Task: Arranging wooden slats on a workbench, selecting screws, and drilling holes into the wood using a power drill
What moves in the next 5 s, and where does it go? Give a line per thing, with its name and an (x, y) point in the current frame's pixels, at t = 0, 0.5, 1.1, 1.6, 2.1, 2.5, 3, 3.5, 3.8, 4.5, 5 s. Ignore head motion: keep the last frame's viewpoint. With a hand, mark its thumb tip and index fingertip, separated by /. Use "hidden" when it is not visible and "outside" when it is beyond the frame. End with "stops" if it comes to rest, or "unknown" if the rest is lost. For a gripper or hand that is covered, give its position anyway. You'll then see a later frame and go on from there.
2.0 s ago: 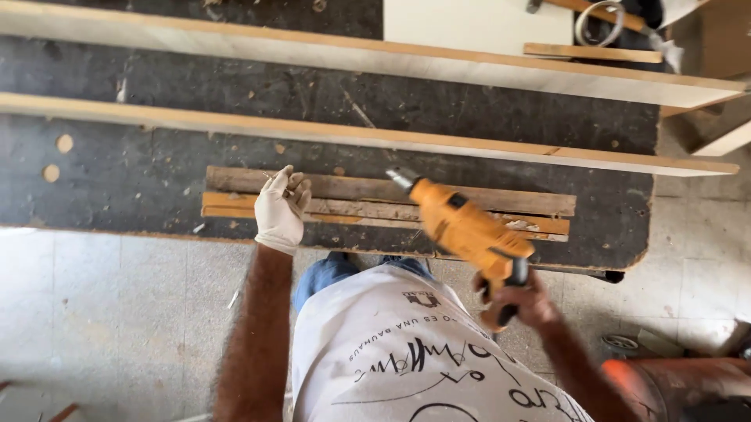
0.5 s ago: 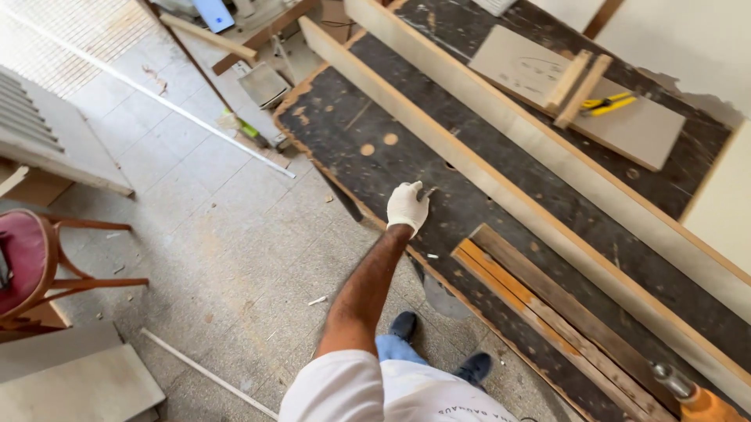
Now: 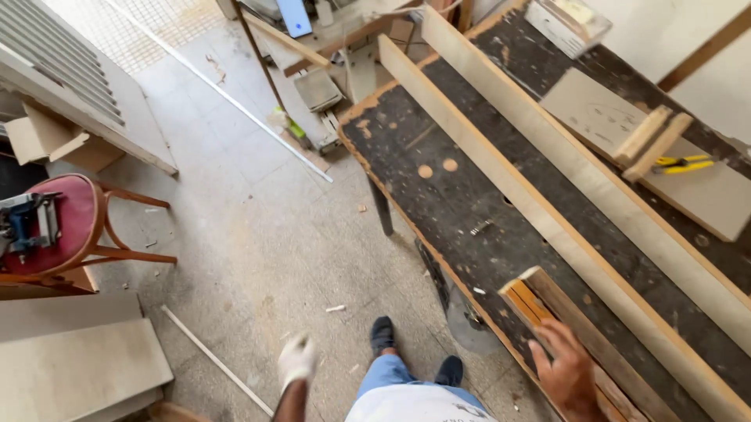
clear plastic drill bit case: hidden hidden hidden (276, 15) (210, 42) (325, 165) (415, 171) (418, 173) (422, 164) (424, 167) (426, 171)
left hand: (314, 336)/(307, 334) (255, 317)/(256, 314) unknown
right hand: (533, 345)/(536, 331) (367, 251)/(367, 241) (277, 105)/(278, 100) (281, 22)/(288, 12) (216, 49)/(221, 30) (334, 185)/(337, 163) (408, 183)/(428, 163) (413, 186)/(428, 172) (425, 157)/(433, 162) (433, 178)/(438, 184) (426, 190)/(432, 186)

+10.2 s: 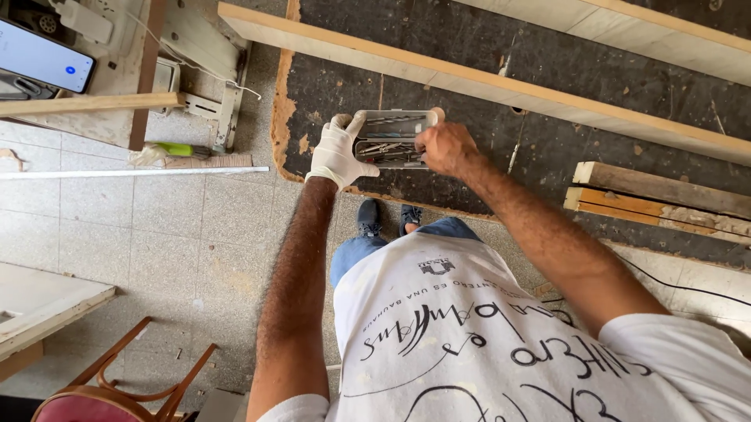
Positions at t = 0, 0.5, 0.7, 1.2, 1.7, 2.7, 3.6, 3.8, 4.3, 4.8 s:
thin metal drill bit: hidden hidden hidden hidden hidden hidden hidden (561, 234) outside hidden
left hand: (380, 180)/(363, 114) (382, 179)/(364, 113) (383, 180)/(364, 113) (381, 179)/(363, 113) (381, 180)/(362, 112) (381, 179)/(362, 116) (487, 195)/(475, 199) (557, 224)/(546, 223) outside outside/(743, 185)
right hand: (421, 156)/(420, 155) (428, 159)/(426, 151) (426, 157)/(425, 153) (425, 143)/(429, 141) (426, 137)/(430, 136) (404, 121)/(398, 112) (499, 207)/(501, 209) (580, 241)/(594, 226) (750, 322)/outside outside

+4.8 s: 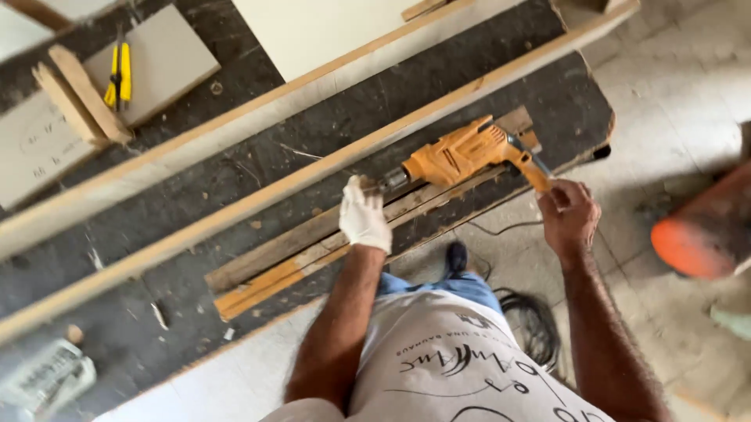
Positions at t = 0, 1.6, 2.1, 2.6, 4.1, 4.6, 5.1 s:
orange power drill: (464, 154) (491, 238) (467, 271) (467, 271) (408, 239) (426, 264) (464, 324)
thin metal drill bit: hidden (372, 174) hidden hidden (393, 240) (404, 254) (427, 281)
left hand: (353, 184)/(355, 178) (381, 213)/(383, 190) (411, 171)/(366, 192) unknown
right hand: (539, 195)/(551, 186) (564, 254)/(545, 237) (537, 233)/(527, 185) (521, 267)/(509, 258) (432, 237)/(416, 220) (449, 257)/(426, 241) (502, 300)/(477, 290)

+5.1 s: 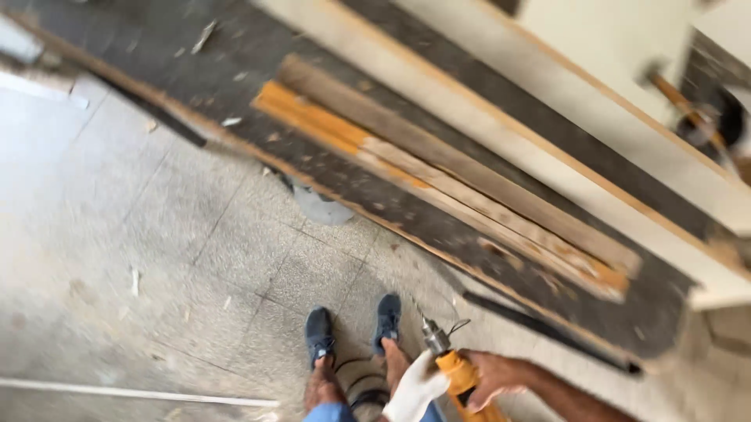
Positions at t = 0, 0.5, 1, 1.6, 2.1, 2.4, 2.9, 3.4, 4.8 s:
orange power drill: (465, 382) outside (742, 419) (705, 394) (750, 389) outside (680, 375) (662, 338) (676, 339)
thin metal drill bit: (418, 308) (477, 267) (551, 251) (584, 243) (609, 256) (626, 268) (589, 256) (553, 242) (644, 246)
left hand: (448, 374)/(454, 352) (566, 328)/(574, 343) (660, 289)/(663, 312) (593, 273)/(656, 318) (585, 191)/(601, 245) (597, 197)/(611, 236) (608, 261)/(610, 271) (645, 274)/(659, 280) (636, 314)/(615, 288)
right hand: (467, 401)/(443, 367) outside outside outside outside outside outside/(645, 403) (670, 375)/(682, 377) outside

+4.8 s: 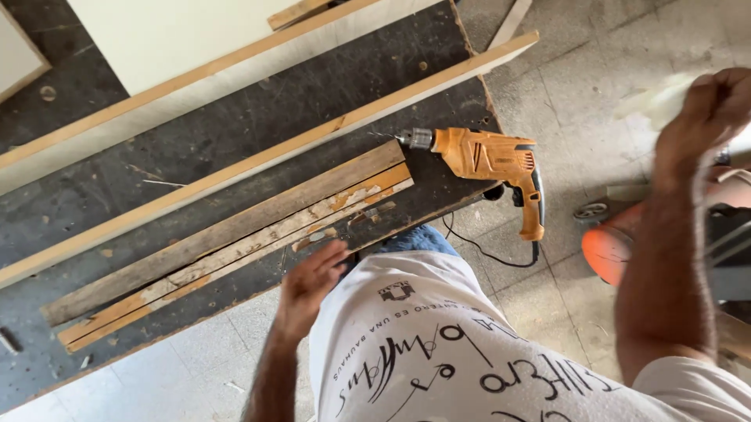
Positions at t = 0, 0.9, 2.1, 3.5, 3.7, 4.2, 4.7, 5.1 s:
orange power drill: (487, 156) (487, 156) (453, 174) (424, 160) (416, 170) (408, 170) (398, 169) (397, 167)
thin metal drill bit: (383, 135) (383, 135) (283, 215) (256, 204) (246, 208) (240, 206) (240, 201) (243, 200)
slat with peeling orange paint: (241, 256) (242, 262) (216, 277) stops
weathered grey-brown slat: (229, 231) (229, 231) (209, 242) (212, 244) stops
left hand: (342, 272)/(341, 242) (301, 264)/(277, 242) (307, 211)/(289, 197) (311, 212)/(291, 200) (313, 212)/(293, 197) stops
right hand: (695, 95)/(697, 88) (492, 180)/(511, 170) (526, 227)/(533, 184) (480, 190)/(466, 147) (472, 203)/(458, 163) (455, 199)/(445, 161) (442, 193)/(431, 158) (442, 186)/(428, 152)

